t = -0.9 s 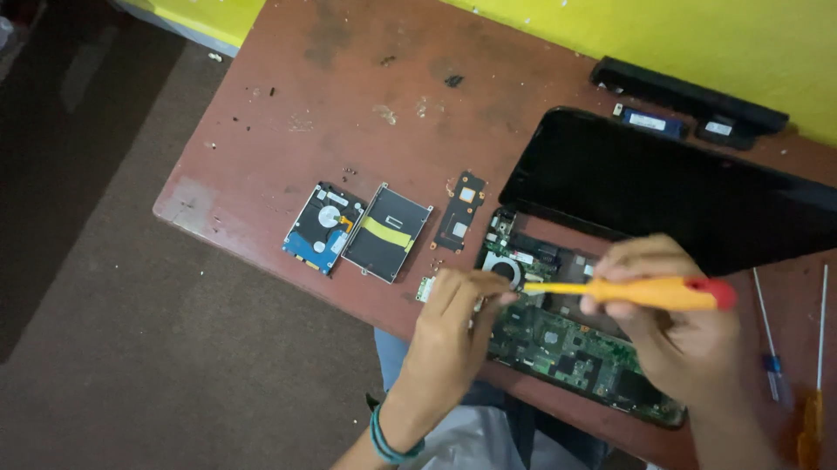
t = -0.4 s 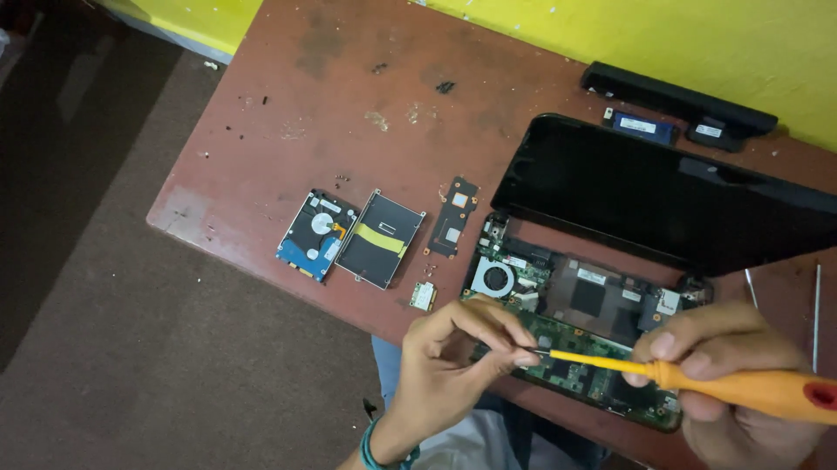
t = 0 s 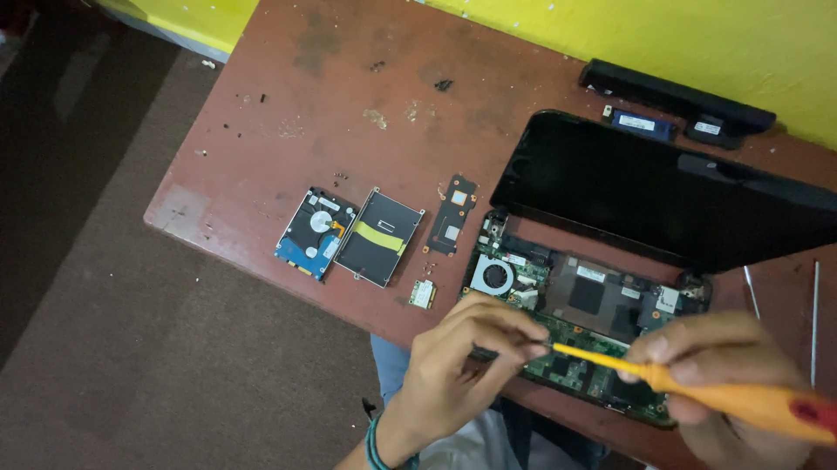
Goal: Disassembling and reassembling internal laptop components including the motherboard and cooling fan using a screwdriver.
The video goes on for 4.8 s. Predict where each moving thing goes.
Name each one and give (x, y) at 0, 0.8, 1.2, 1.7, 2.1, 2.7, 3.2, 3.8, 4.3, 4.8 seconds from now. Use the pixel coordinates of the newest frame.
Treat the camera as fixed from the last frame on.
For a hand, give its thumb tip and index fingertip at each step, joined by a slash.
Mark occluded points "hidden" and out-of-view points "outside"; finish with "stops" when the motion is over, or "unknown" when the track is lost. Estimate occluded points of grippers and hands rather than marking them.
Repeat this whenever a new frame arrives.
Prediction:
orange screwdriver with red cap: (700, 386) (577, 302) (575, 302) (559, 312) (512, 299) (544, 296) (537, 295) (536, 290) (550, 286) (641, 326)
left hand: (542, 353)/(525, 355) (513, 338)/(505, 321) (512, 338)/(505, 320) (532, 360)/(499, 328) (516, 314)/(509, 291) (529, 303)/(545, 290) (504, 296)/(528, 284) (507, 299)/(522, 288) (482, 286)/(524, 269) (464, 255)/(499, 258)
right hand: (672, 395)/(677, 366) (548, 312)/(549, 289) (545, 312)/(546, 289) (524, 333)/(537, 296) (503, 332)/(492, 273) (530, 326)/(551, 281) (542, 309)/(545, 280) (564, 305)/(548, 285) (568, 307)/(575, 268) unknown

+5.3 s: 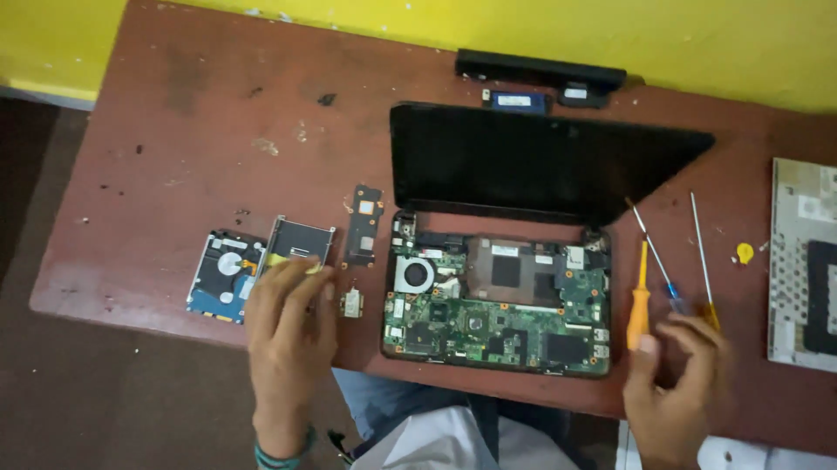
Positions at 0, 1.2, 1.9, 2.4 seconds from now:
left hand: (333, 288)/(331, 269) (365, 307)/(339, 260) stops
right hand: (648, 334)/(664, 325) (617, 328)/(655, 281) stops

